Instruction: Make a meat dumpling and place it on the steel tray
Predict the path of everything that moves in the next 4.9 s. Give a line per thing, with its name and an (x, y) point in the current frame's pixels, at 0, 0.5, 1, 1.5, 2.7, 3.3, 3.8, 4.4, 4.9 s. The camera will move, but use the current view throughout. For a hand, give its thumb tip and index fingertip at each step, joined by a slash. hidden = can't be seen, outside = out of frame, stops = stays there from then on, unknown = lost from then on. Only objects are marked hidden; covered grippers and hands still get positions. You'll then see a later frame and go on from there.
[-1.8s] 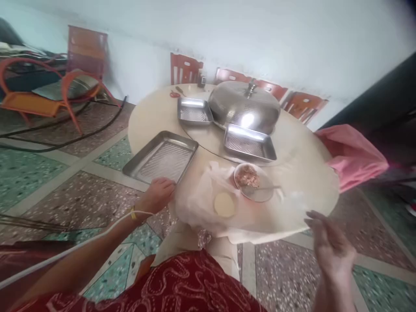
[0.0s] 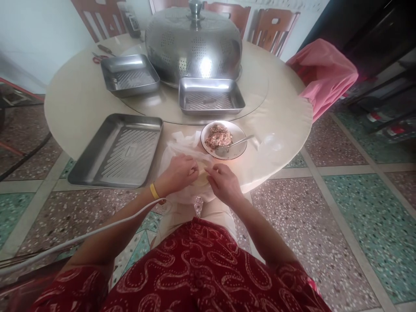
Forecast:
round dumpling wrapper: (202, 172) (204, 153) (205, 151) (202, 141) (214, 168) (211, 171) (210, 176) (205, 176) (204, 178)
left hand: (196, 170)/(195, 175) (185, 166)/(199, 169) (187, 167)/(196, 169) (186, 144)/(206, 150) (193, 153)/(224, 154) (191, 156)/(218, 153) (193, 160)/(217, 158) (192, 160)/(214, 158) (193, 160)/(211, 157)
right hand: (209, 176)/(203, 170) (198, 146)/(199, 150) (200, 145)/(200, 150) (195, 137)/(198, 143) (219, 185)/(214, 185) (208, 199)/(203, 193) (207, 195)/(206, 190) (208, 188)/(203, 185) (247, 138)/(250, 141)

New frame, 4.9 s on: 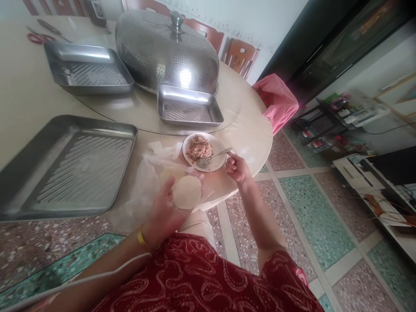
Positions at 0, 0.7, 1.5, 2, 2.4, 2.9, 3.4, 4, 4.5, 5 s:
round dumpling wrapper: (187, 192) (183, 197) (175, 202) (182, 201) (183, 201) (185, 200) (187, 201) (190, 196) (187, 186) (189, 182)
metal spoon: (215, 156) (207, 164) (188, 158) (205, 164) (208, 168) (216, 165) (217, 167) (221, 165) (220, 160) (221, 159)
left hand: (176, 176)/(195, 172) (174, 180)/(192, 176) (167, 185)/(185, 182) (176, 183)/(193, 182) (176, 183)/(194, 182) (178, 183)/(196, 182) (181, 183)/(198, 184) (185, 179)/(201, 179) (182, 171)/(197, 170) (184, 167)/(198, 167)
right hand: (227, 152)/(230, 155) (212, 165)/(215, 166) (195, 152)/(191, 153) (218, 168)/(212, 165) (218, 169)/(212, 168) (229, 170)/(222, 172) (228, 170)/(223, 169) (235, 161)/(230, 164) (233, 156)/(229, 160) (229, 154)/(226, 157)

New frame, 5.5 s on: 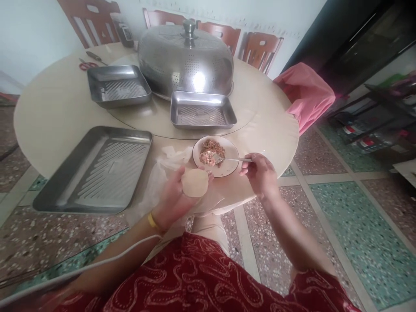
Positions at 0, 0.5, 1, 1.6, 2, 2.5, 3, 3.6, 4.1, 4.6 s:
round dumpling wrapper: (195, 183) (193, 191) (192, 195) (194, 197) (192, 197) (198, 197) (199, 197) (198, 198) (205, 193) (202, 193)
metal spoon: (231, 159) (220, 182) (224, 205) (225, 208) (223, 204) (231, 166) (231, 175) (231, 176) (231, 167) (228, 191)
portion of minced meat filling: (209, 159) (189, 189) (187, 193) (191, 195) (190, 196) (198, 194) (199, 194) (197, 196) (205, 191) (201, 191)
left hand: (185, 168)/(204, 169) (180, 173)/(204, 175) (180, 175)/(201, 175) (182, 175)/(203, 177) (181, 176)/(203, 178) (189, 179)/(208, 181) (191, 178)/(209, 181) (189, 180)/(209, 184) (196, 175)/(214, 179) (189, 174)/(210, 175)
right hand: (251, 155)/(246, 158) (246, 185)/(238, 185) (241, 222)/(239, 223) (244, 222)/(240, 225) (245, 215)/(241, 216) (245, 177)/(241, 177) (239, 181)/(233, 180) (240, 182)/(234, 182) (253, 164)/(247, 167) (258, 210)/(249, 205)

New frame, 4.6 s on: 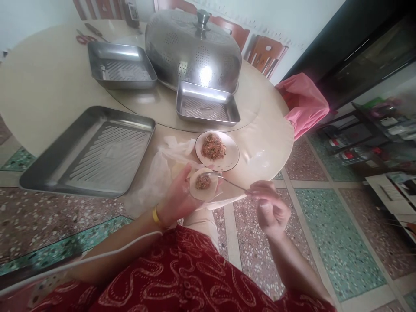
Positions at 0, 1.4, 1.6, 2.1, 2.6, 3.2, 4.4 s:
round dumpling wrapper: (203, 185) (202, 187) (201, 186) (201, 187) (200, 184) (196, 182) (216, 186)
metal spoon: (232, 183) (227, 198) (228, 190) (222, 198) (231, 188) (239, 174) (232, 183)
portion of minced meat filling: (203, 182) (200, 187) (200, 184) (199, 188) (200, 182) (195, 181) (216, 184)
left hand: (193, 164)/(213, 168) (192, 168)/(214, 169) (190, 167)/(210, 166) (191, 169)/(214, 170) (190, 167)/(209, 166) (186, 167)/(205, 166) (207, 164)/(226, 169)
right hand: (260, 202)/(252, 196) (248, 221)/(244, 216) (251, 214)/(244, 205) (245, 220)/(238, 216) (252, 211)/(245, 206) (252, 194)/(245, 188) (274, 164)/(263, 152)

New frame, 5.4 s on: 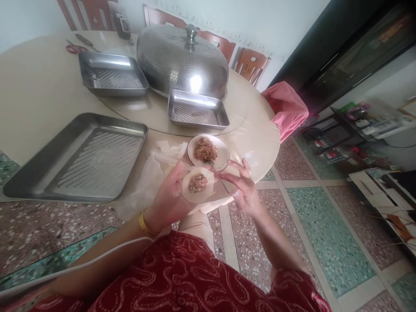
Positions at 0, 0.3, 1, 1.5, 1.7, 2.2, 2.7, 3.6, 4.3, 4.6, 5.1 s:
round dumpling wrapper: (200, 183) (198, 182) (206, 180) (204, 180) (202, 179) (202, 176) (205, 182) (209, 185) (201, 177) stops
portion of minced meat filling: (200, 181) (198, 180) (206, 178) (204, 179) (201, 178) (202, 175) (205, 181) (208, 184) (201, 177) stops
right hand: (231, 191)/(215, 175) (228, 198)/(213, 181) (259, 158)/(251, 156) (228, 186)/(217, 175) (224, 200)/(212, 189) (208, 208)/(200, 202) (258, 163)/(253, 152) (215, 185)/(206, 177) (197, 202)/(189, 193) (197, 207)/(188, 198) (202, 210)/(194, 202)

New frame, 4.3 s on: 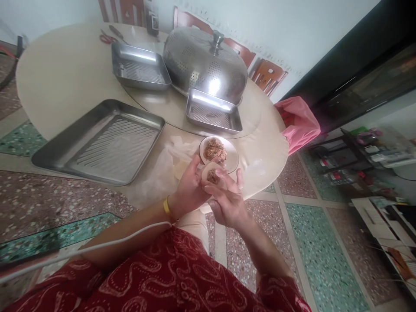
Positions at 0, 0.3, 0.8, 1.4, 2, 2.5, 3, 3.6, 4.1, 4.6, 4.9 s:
left hand: (204, 156)/(223, 156) (196, 154)/(222, 157) (196, 153)/(222, 155) (198, 154)/(221, 156) (200, 153)/(222, 156) (206, 156)/(226, 158) (196, 154)/(222, 156) (198, 152)/(224, 159) (201, 151)/(224, 157) (201, 153)/(222, 158) (202, 154)/(225, 162)
right hand: (209, 198)/(201, 189) (206, 203)/(199, 194) (210, 207)/(204, 198) (221, 210)/(212, 207) (265, 169)/(258, 164) (214, 200)/(207, 188) (208, 206)/(202, 196) (219, 208)/(211, 205) (240, 197)/(233, 191) (232, 203)/(233, 190) (227, 203)/(225, 199)

